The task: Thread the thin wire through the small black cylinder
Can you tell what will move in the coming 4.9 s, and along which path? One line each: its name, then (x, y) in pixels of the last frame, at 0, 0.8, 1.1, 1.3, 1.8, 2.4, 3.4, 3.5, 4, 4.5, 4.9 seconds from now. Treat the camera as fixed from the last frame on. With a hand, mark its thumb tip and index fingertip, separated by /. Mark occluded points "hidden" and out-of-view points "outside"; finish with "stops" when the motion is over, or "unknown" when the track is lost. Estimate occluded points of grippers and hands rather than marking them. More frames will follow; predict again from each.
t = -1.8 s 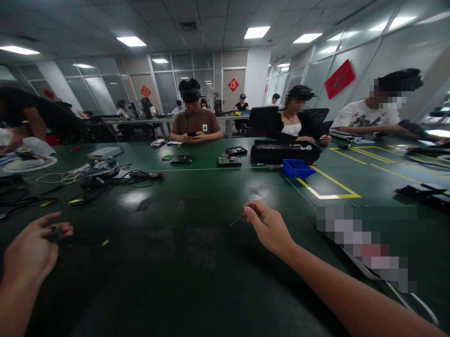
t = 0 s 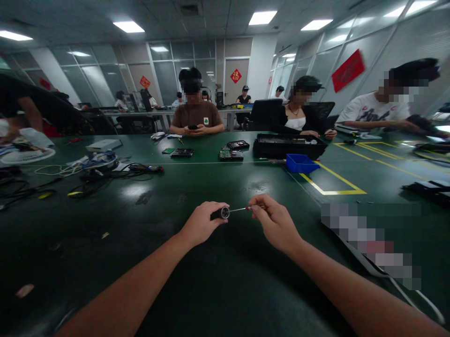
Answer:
right hand: (252, 204)/(248, 206) (254, 195)/(249, 197) (260, 191)/(255, 197) (258, 194)/(253, 198) (255, 196)/(250, 199) (256, 201)/(249, 200) (258, 196)/(253, 196) (257, 198)/(252, 197) (253, 202)/(249, 202) (255, 200)/(251, 201) (251, 203)/(248, 204)

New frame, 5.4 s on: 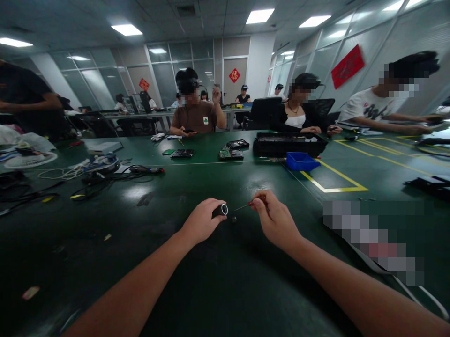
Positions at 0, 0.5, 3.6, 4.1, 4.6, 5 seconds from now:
small black cylinder: (221, 211) (214, 203) hidden hidden hidden hidden
small black cylinder: hidden hidden hidden hidden (46, 222) (182, 193)
left hand: (224, 216)/(228, 205) (225, 203)/(224, 204) unknown

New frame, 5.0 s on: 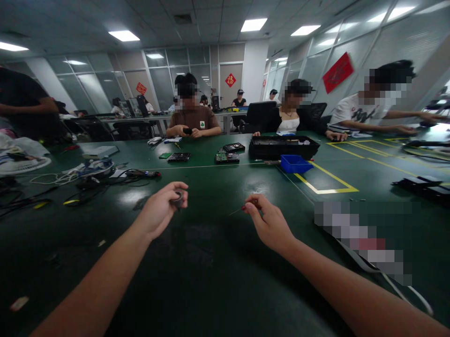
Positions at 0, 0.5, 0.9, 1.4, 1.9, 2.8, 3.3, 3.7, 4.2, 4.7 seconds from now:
small black cylinder: (177, 197) (218, 211) stops
left hand: (180, 197)/(185, 188) (221, 218)/(224, 207) (223, 218)/(227, 204) (226, 219)/(229, 206) (226, 221)/(229, 207) (227, 219)/(229, 205) stops
right hand: (247, 204)/(245, 204) (249, 204)/(245, 202) (248, 206)/(244, 202) (249, 206)/(245, 205) (251, 205)/(246, 200) (256, 197)/(252, 198) (248, 204)/(245, 202) stops

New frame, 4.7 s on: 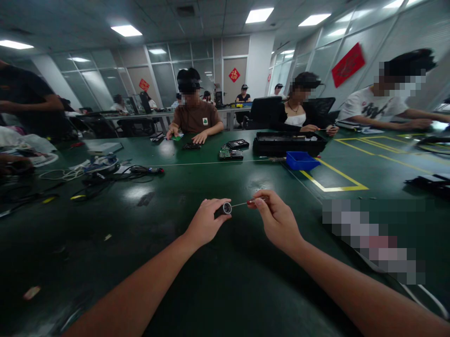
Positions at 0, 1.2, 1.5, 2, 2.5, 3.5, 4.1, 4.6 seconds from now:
small black cylinder: (224, 209) (225, 210) (221, 206) (223, 208) (223, 207) (223, 211) (210, 195) (216, 205)
left hand: (229, 215)/(231, 201) (229, 216)/(231, 202) (225, 211)/(229, 198) (226, 213)/(231, 199) (225, 211)/(230, 198) (226, 216)/(231, 203) (216, 197)/(216, 189) (224, 207)/(225, 205)
right hand: (256, 199)/(253, 198) (254, 197)/(251, 194) (260, 188)/(256, 196) (258, 192)/(253, 196) (255, 199)/(250, 200) (255, 198)/(252, 201) (257, 196)/(255, 196) (253, 199)/(254, 198)

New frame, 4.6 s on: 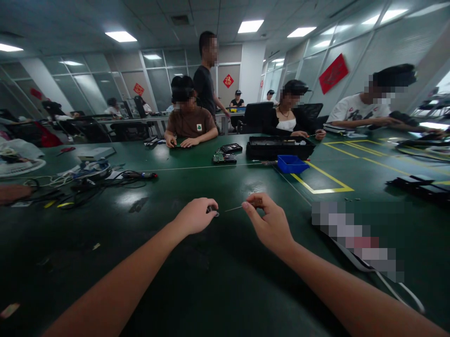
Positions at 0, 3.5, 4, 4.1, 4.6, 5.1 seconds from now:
small black cylinder: hidden hidden hidden hidden (64, 221) (181, 200)

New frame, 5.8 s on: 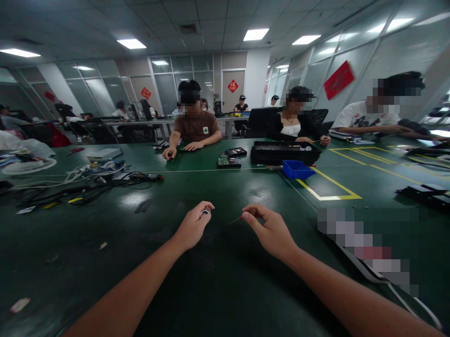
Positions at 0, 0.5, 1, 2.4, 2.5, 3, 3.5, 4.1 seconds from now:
small black cylinder: (204, 214) (214, 219) (218, 220) stops
left hand: (209, 216)/(215, 209) (219, 224)/(224, 211) (222, 227)/(226, 213) (221, 225)/(226, 211) (221, 224)/(226, 211) (219, 223)/(224, 210) (221, 224)/(225, 211) (222, 226)/(226, 213)
right hand: (244, 213)/(241, 212) (246, 215)/(241, 211) (248, 214)/(243, 213) (250, 205)/(245, 209) (248, 207)/(244, 210) (247, 211)/(243, 211) (247, 210)/(243, 212) (251, 209)/(246, 211)

